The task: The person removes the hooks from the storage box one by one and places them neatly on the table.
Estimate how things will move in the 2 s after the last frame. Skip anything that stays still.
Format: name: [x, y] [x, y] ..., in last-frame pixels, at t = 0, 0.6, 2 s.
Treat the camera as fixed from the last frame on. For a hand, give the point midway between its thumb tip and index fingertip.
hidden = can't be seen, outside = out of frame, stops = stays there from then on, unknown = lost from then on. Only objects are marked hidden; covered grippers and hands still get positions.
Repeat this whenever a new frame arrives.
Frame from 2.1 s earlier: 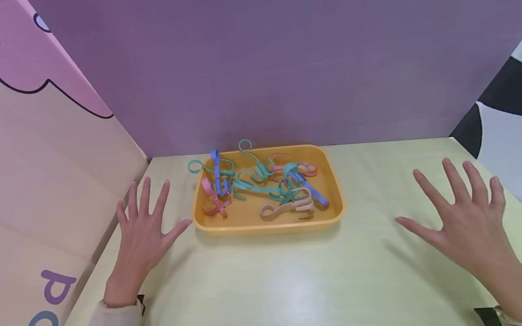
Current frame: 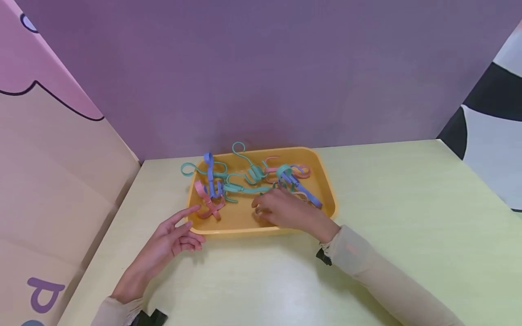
right hand: [269, 211] [273, 197] [302, 193]

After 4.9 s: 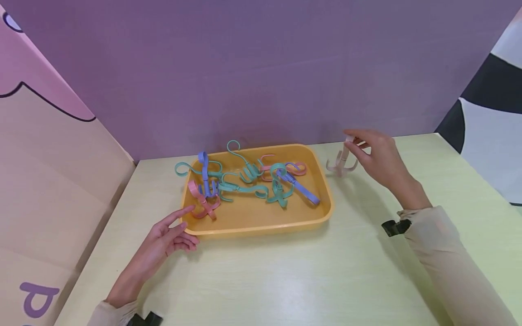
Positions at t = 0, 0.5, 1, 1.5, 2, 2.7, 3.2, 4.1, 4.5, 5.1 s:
teal plastic four-prong hook: [277, 185] [277, 185] [277, 185] [277, 185] [277, 185] [277, 185] [278, 187] [281, 191] [284, 190] [288, 184]
right hand: [351, 140] [347, 144] [352, 140] [346, 140] [319, 158] [283, 164] [279, 174] [284, 179] [286, 175] [294, 168]

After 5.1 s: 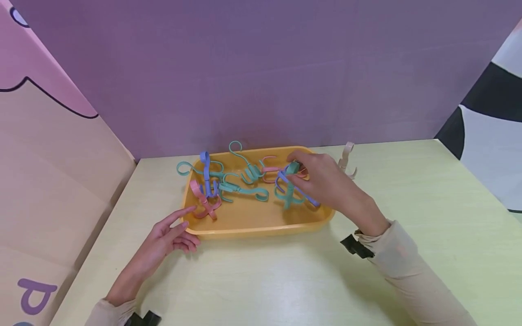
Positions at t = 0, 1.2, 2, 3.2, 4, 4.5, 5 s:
teal plastic four-prong hook: [290, 186] [300, 188] [327, 169] [376, 161] [377, 161] [375, 164] [375, 166]
right hand: [297, 170] [307, 177] [334, 156] [380, 141] [383, 143] [383, 146] [381, 149]

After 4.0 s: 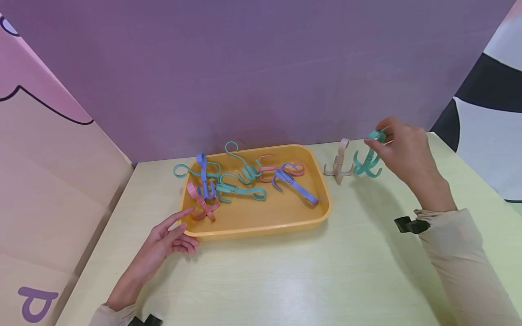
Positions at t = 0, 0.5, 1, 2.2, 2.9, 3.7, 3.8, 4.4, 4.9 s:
right hand: [378, 138] [378, 141] [377, 144] [363, 138] [330, 160] [315, 196] [315, 198] [316, 201] [313, 196]

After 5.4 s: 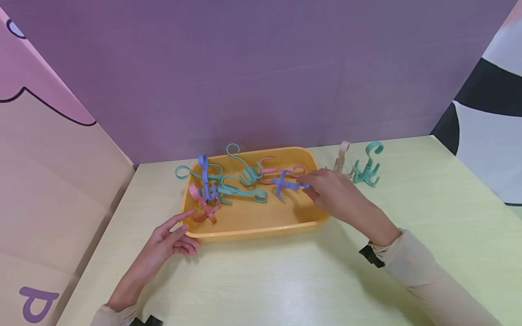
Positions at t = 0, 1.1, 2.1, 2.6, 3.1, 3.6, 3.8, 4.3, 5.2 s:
blue plastic four-prong hook: [291, 186] [301, 191] [309, 180] [348, 158] [395, 139] [413, 136] [413, 140] [407, 160] [402, 165]
right hand: [310, 186] [312, 178] [323, 173] [362, 149] [414, 122] [427, 118] [425, 123] [415, 138] [412, 137]

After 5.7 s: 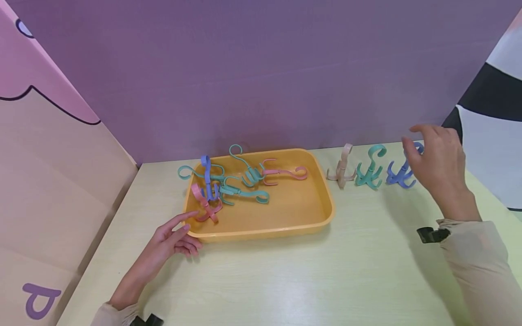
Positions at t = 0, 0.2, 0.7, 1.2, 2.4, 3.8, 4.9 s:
teal plastic four-prong hook: [244, 193] [244, 193] [244, 193] [244, 193] [245, 194] [248, 196] [271, 207]
right hand: [414, 135] [407, 134] [350, 154] [303, 164] [273, 200] [271, 181] [273, 185]

